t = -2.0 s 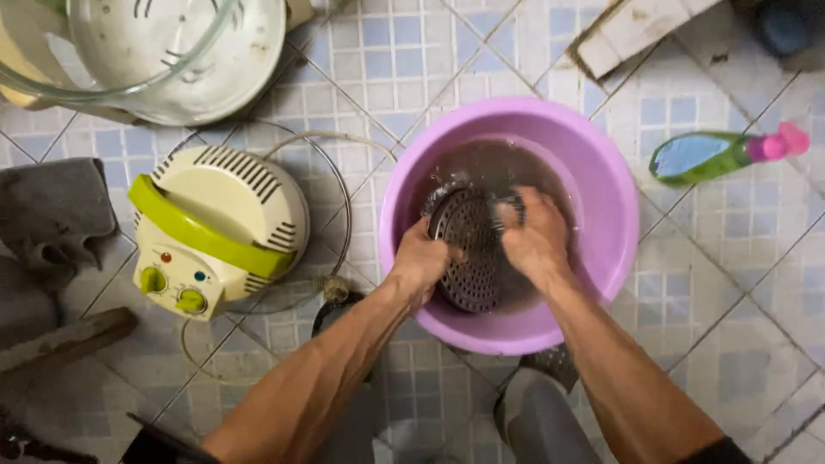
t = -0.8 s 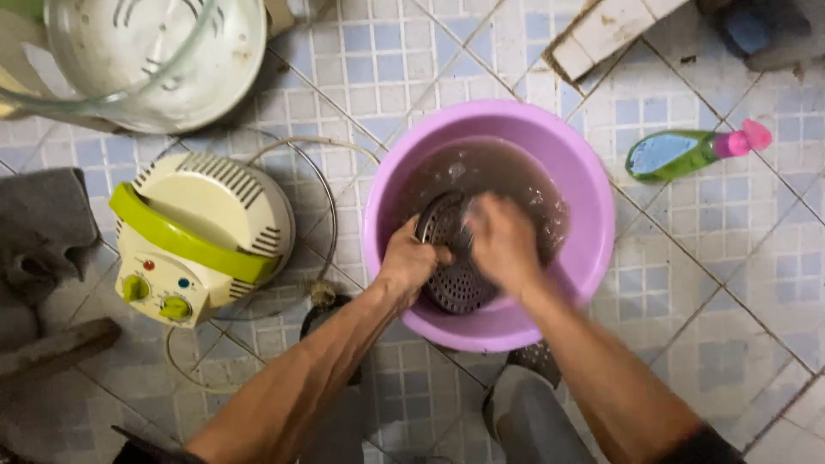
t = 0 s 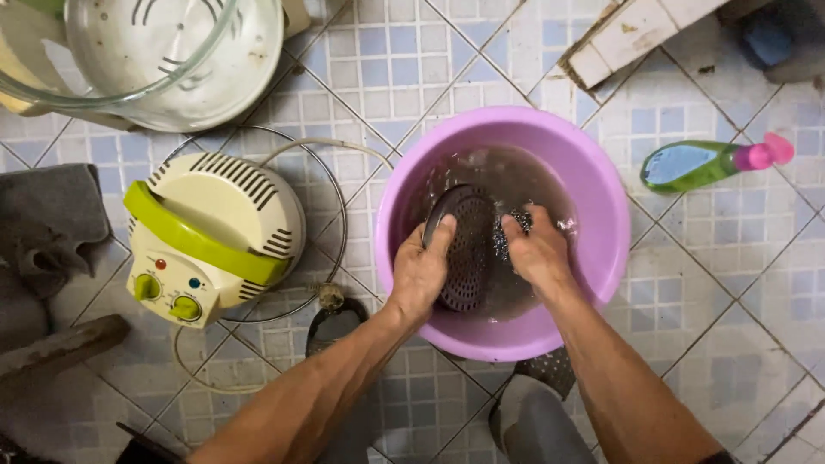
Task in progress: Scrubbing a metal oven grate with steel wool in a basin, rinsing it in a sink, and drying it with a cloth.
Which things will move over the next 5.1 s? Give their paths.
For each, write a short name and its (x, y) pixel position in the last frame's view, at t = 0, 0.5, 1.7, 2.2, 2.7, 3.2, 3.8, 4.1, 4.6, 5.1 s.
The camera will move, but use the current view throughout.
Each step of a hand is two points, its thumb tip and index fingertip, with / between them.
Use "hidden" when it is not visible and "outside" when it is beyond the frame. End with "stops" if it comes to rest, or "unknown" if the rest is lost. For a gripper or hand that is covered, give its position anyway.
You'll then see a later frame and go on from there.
round perforated metal oven grate: (463, 247) (465, 267) (485, 226) (607, 218) (726, 274) outside hidden hidden hidden hidden
steel wool scrubber: (513, 228) (481, 216) hidden hidden hidden hidden hidden hidden hidden hidden
left hand: (453, 219)/(455, 238) (464, 283)/(456, 245) (452, 219)/(437, 202) (564, 224)/(525, 214) (651, 309)/(582, 250) outside unknown
right hand: (504, 219)/(521, 208) (471, 215)/(474, 203) (543, 227)/(567, 185) (740, 198)/(766, 151) outside outside unknown

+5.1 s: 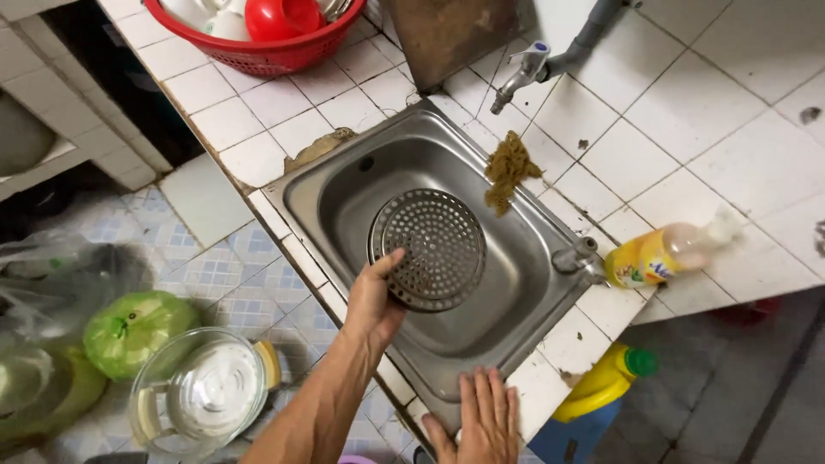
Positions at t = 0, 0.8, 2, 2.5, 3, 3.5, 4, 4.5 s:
round perforated metal oven grate: (427, 249) (434, 254) (482, 160) (435, 165) (497, 158) (450, 181) (500, 176) (459, 190)
left hand: (402, 255)/(407, 248) (414, 262)/(407, 250) (485, 146)/(481, 140) (411, 140)/(401, 144) (452, 188)/(480, 202) (435, 185)/(417, 161) (451, 190)/(453, 170) (417, 219)/(404, 197)
right hand: (425, 412)/(464, 376) (485, 383)/(502, 347) unknown

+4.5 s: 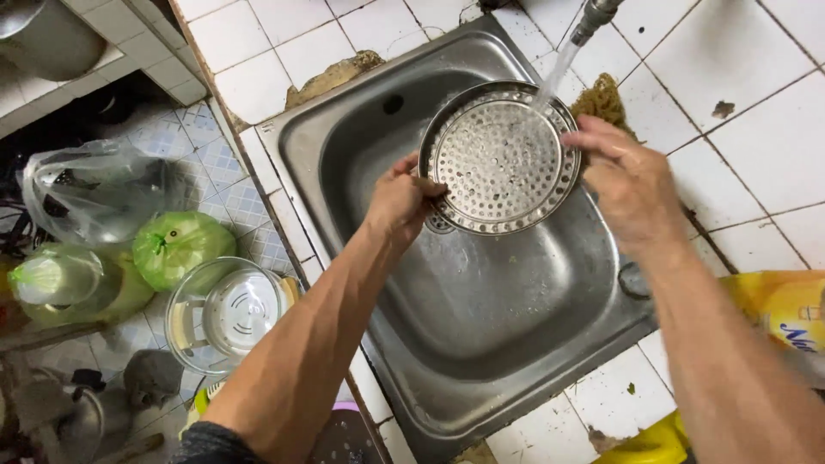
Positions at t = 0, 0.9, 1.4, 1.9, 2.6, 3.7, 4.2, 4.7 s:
round perforated metal oven grate: (500, 159) (526, 164) (510, 211) (486, 216) (479, 229) (568, 153) (520, 209) (408, 240)
left hand: (439, 190)/(428, 157) (479, 194)/(476, 195) (466, 266)/(469, 257) (443, 270)/(435, 263) (461, 368)/(468, 367) outside unknown
right hand: (585, 174)/(560, 146) (568, 102)/(558, 113) unknown

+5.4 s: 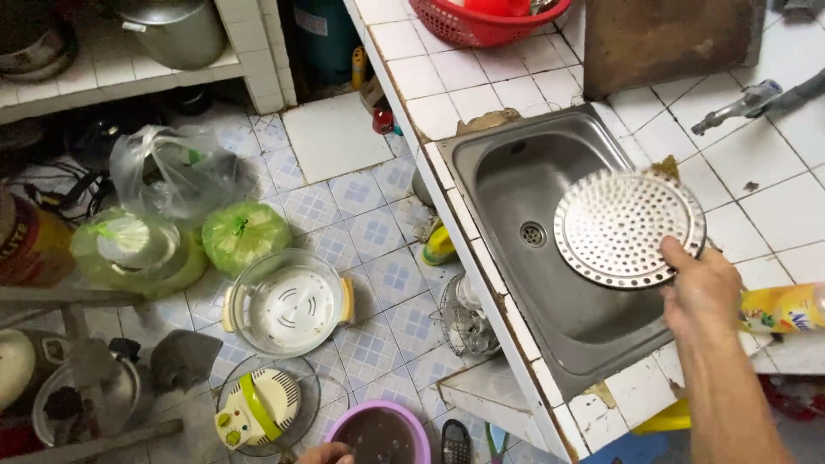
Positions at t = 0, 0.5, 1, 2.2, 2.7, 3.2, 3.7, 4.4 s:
round perforated metal oven grate: (629, 228) (638, 240) (608, 282) (393, 335) (373, 377) (431, 417) (448, 432) (425, 442)
right hand: (667, 240)/(678, 238) (654, 269)/(662, 273) (664, 338)/(648, 336) (552, 432)/(562, 416) outside/(480, 445) (461, 431)/(469, 415) (490, 440)/(487, 437) (454, 463)/(460, 453)

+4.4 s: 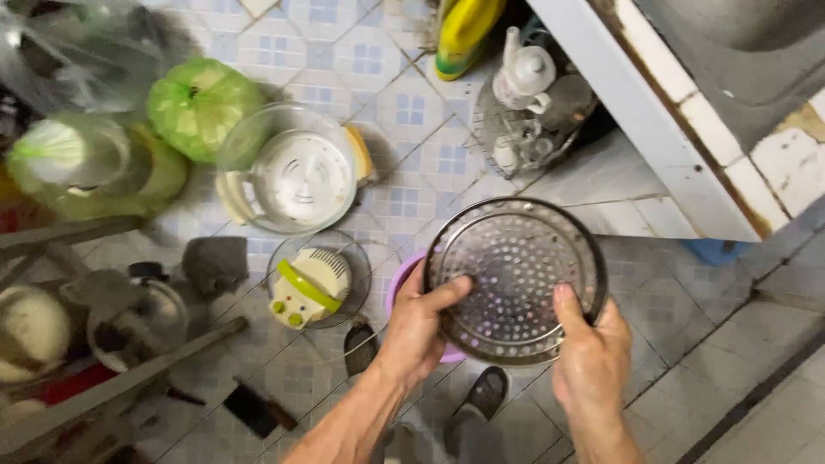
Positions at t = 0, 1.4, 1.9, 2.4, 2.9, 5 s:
round perforated metal oven grate: (514, 280) (477, 296) (485, 303) (494, 320) (498, 364) (528, 381)
left hand: (467, 290)/(462, 257) (446, 296)/(454, 293) (459, 298)/(466, 292) (467, 313)/(468, 301) (459, 347)/(469, 330) (490, 348)/(498, 339)
right hand: (562, 294)/(564, 280) (497, 299)/(504, 280) (506, 301)/(513, 284) (511, 330)/(528, 302) (519, 374)/(542, 347) outside

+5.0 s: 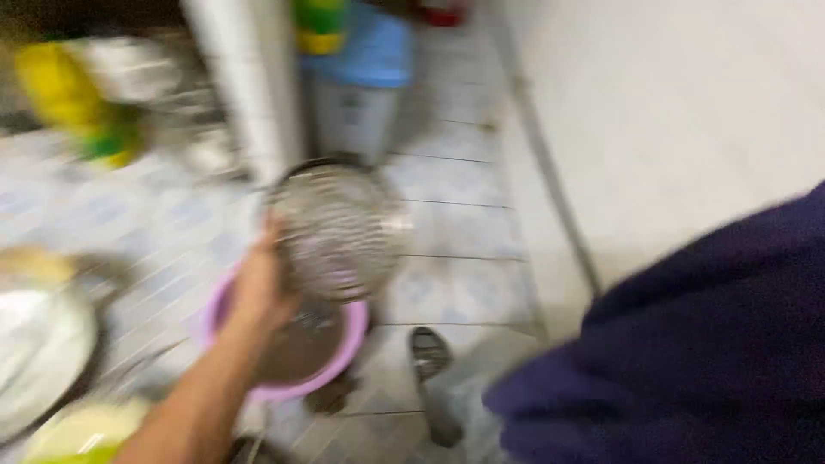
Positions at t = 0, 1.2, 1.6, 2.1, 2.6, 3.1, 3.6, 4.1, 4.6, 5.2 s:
round perforated metal oven grate: (336, 229) (315, 241) (314, 252) (322, 255) (328, 256) (299, 232) (338, 247) (332, 242) (326, 254) (326, 236)
dark blue cloth: (683, 354) (306, 236) (337, 267) (332, 276) (326, 295) (372, 212) (372, 223) (358, 232) (348, 253) (382, 232)
left hand: (248, 219)/(269, 221) (204, 225)/(272, 244) (224, 222)/(248, 273) (245, 223)/(293, 250) (224, 224)/(286, 251) (226, 238)/(249, 232) (308, 265)/(306, 243) (303, 268)/(307, 247) (300, 284)/(302, 264) (303, 273)/(292, 259)
right hand: (75, 190)/(142, 32) (285, 254)/(292, 212) (294, 240)/(297, 196) (296, 248)/(280, 217) (282, 277)/(260, 271) (388, 173)/(383, 143) (383, 204)/(352, 168) (356, 199)/(347, 170) (325, 244)/(288, 227) (355, 216)/(362, 152)

